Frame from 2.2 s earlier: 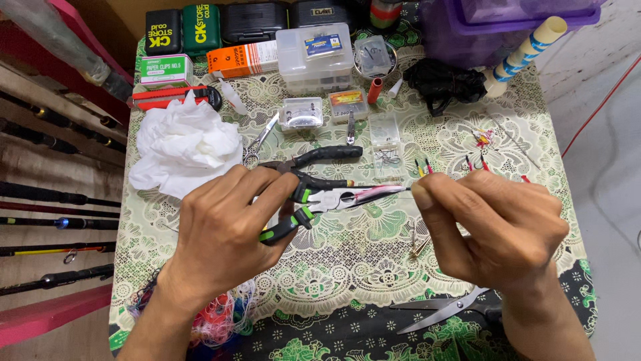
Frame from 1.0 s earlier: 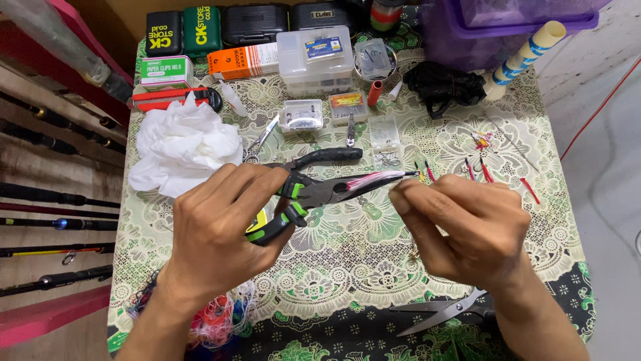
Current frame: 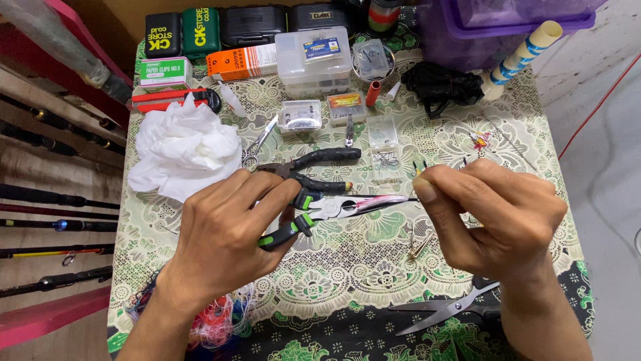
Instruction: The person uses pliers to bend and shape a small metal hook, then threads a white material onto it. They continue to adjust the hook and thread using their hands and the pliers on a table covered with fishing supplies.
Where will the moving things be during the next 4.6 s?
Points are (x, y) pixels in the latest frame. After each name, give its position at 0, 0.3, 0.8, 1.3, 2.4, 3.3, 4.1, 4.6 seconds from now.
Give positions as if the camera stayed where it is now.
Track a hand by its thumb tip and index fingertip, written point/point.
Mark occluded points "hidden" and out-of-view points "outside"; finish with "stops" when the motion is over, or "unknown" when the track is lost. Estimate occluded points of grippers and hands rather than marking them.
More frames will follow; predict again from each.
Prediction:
green and black needle-nose pliers: (312, 210) (313, 213) (306, 202) (303, 194) (315, 213) (306, 200) (310, 202) (317, 215)
hook with white and pink thread: (386, 201) (388, 207) (382, 187) (374, 172) (390, 204) (381, 183) (380, 184) (390, 207)
left hand: (295, 216)/(294, 191) (291, 215)/(294, 194) (287, 208)/(284, 182) (285, 200)/(281, 177) (305, 214)/(296, 190) (292, 204)/(286, 180) (285, 204)/(287, 184) (292, 213)/(299, 196)
right hand: (421, 175)/(423, 181) (416, 172)/(418, 178) (406, 184)/(404, 179) (397, 198)/(399, 199) (427, 170)/(430, 178) (404, 185)/(407, 179) (423, 187)/(425, 192) (429, 171)/(429, 181)

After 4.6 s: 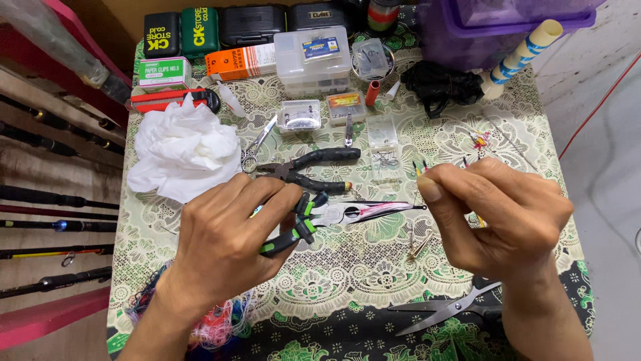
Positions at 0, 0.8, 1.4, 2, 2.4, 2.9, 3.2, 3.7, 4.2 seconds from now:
green and black needle-nose pliers: (316, 216) (308, 201) (311, 200) (316, 216) (311, 219) (301, 200) (303, 198) (311, 206) (317, 216)
hook with white and pink thread: (389, 208) (382, 183) (379, 182) (389, 209) (390, 211) (376, 179) (374, 176) (381, 193) (391, 209)
left hand: (290, 213)/(297, 196) (291, 208)/(286, 179) (293, 200)/(287, 182) (299, 217)/(296, 196) (292, 213)/(294, 196) (286, 202)/(280, 182) (283, 203)/(281, 181) (287, 209)/(289, 187) (302, 215)/(297, 195)
right hand: (428, 171)/(428, 181) (402, 188)/(406, 191) (410, 196)/(411, 204) (427, 174)/(430, 184) (415, 177)/(415, 181) (395, 195)/(396, 199) (391, 203)/(393, 201) (416, 193)/(421, 200) (429, 177)/(432, 184)

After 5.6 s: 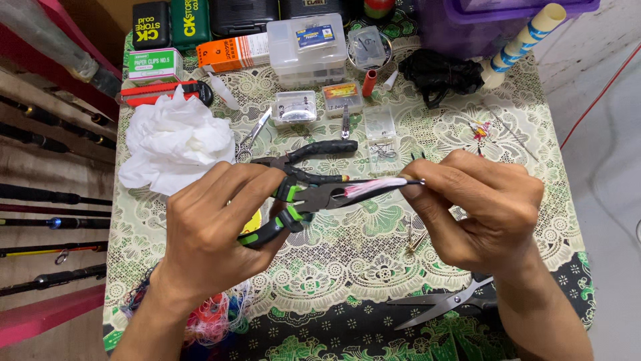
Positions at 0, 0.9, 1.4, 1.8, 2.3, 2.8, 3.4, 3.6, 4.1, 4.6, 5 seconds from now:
green and black needle-nose pliers: (302, 202) (306, 196) (314, 213) (312, 211) (309, 213) (301, 201) (301, 195) (306, 199) (316, 216) (310, 217) (305, 206)
hook with white and pink thread: (382, 185) (377, 175) (389, 204) (387, 201) (388, 204) (379, 181) (373, 170) (377, 177) (389, 205) (392, 206) (385, 186)
left hand: (287, 204)/(281, 177) (278, 191)/(279, 180) (279, 205)/(292, 191) (286, 207)/(289, 189) (285, 208)/(290, 187) (282, 205)/(280, 180) (272, 192)/(275, 178) (268, 196)/(278, 183) (283, 210)/(294, 190) (285, 210)/(290, 188) (281, 207)/(280, 185)
right hand: (406, 179)/(405, 171) (415, 191)/(419, 194) (430, 169)/(435, 175) (434, 163)/(436, 172) (419, 164)/(419, 169) (407, 176)/(406, 172) (402, 197)/(404, 199) (416, 193)/(421, 195) (432, 174)/(434, 178) (422, 170)/(423, 172) (416, 181)/(414, 176)

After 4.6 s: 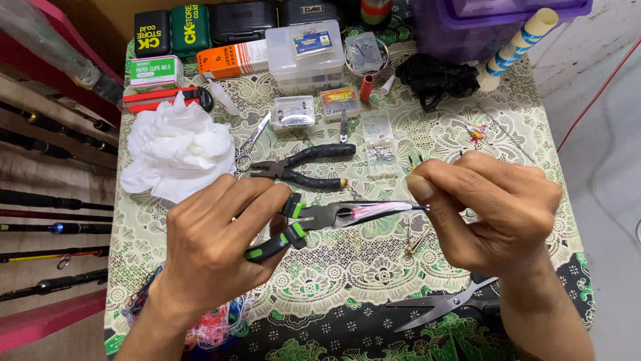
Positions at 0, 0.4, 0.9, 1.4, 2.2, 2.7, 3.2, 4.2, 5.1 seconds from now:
green and black needle-nose pliers: (307, 220) (302, 209) (300, 201) (310, 210) (314, 223) (305, 215) (298, 203) (316, 220) (306, 214)
hook with white and pink thread: (387, 208) (380, 188) (371, 174) (378, 194) (391, 214) (383, 201) (371, 178) (388, 210) (385, 194)
left hand: (283, 213)/(287, 191) (278, 210)/(278, 188) (275, 203)/(276, 183) (282, 204)/(285, 188) (274, 216)/(291, 198) (271, 208)/(281, 191) (277, 205)/(274, 183) (274, 213)/(291, 195) (273, 209)/(283, 194)
right hand: (416, 172)/(417, 175) (410, 183)/(408, 178) (391, 199)/(392, 193) (420, 190)/(425, 195) (423, 171)/(428, 178) (408, 174)/(408, 183) (399, 189)/(399, 193) (427, 181)/(432, 183) (412, 186)/(410, 178)

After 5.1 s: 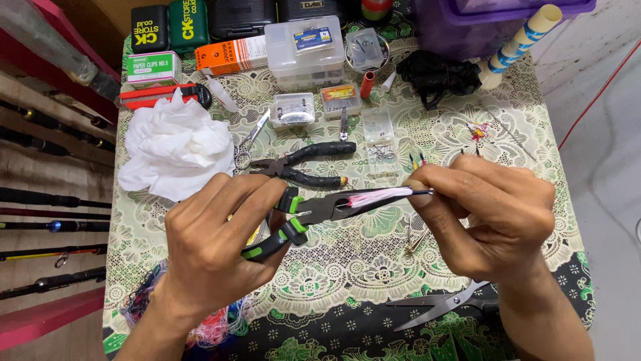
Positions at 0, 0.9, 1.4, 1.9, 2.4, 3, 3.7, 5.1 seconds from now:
green and black needle-nose pliers: (306, 214) (298, 204) (301, 197) (310, 206) (316, 220) (307, 217) (305, 204) (319, 224)
hook with white and pink thread: (387, 194) (371, 169) (371, 162) (380, 185) (392, 207) (388, 200) (374, 168) (396, 213)
left hand: (273, 208)/(283, 194) (284, 214)/(278, 185) (263, 201)/(269, 180) (269, 205)/(279, 184) (272, 210)/(290, 195) (274, 208)/(282, 193) (287, 212)/(284, 186) (279, 214)/(295, 197)
right hand: (414, 185)/(412, 177) (411, 198)/(421, 176) (397, 193)/(399, 183) (432, 176)/(430, 182) (434, 167)/(426, 171) (416, 178)/(410, 183) (423, 172)/(424, 173) (425, 175)/(425, 187)

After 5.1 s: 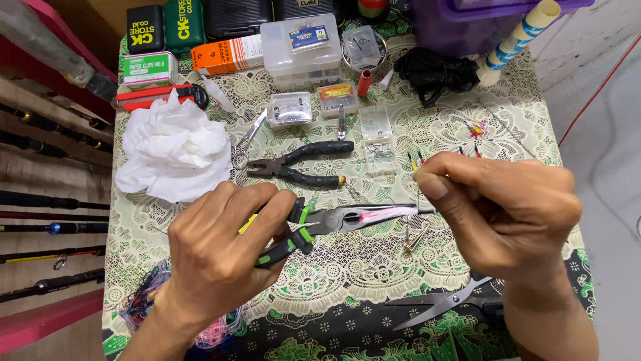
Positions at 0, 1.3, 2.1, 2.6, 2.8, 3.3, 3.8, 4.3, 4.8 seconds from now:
green and black needle-nose pliers: (314, 224) (305, 202) (315, 211) (316, 216) (315, 219) (308, 218) (308, 210) (306, 200) (318, 209)
hook with white and pink thread: (392, 213) (371, 162) (384, 191) (389, 203) (391, 208) (386, 204) (379, 178) (374, 165) (387, 190)
left hand: (274, 214)/(290, 197) (291, 216)/(283, 185) (275, 213)/(285, 192) (280, 216)/(287, 194) (272, 212)/(288, 195) (271, 210)/(283, 190) (303, 218)/(290, 189) (271, 202)/(277, 181) (283, 204)/(287, 188)
right hand: (420, 174)/(421, 186) (413, 175)/(410, 176) (425, 174)/(430, 181) (430, 167)/(431, 177) (427, 173)/(425, 177) (412, 188)/(413, 190) (419, 184)/(429, 174) (410, 184)/(410, 187) (432, 178)/(435, 180)

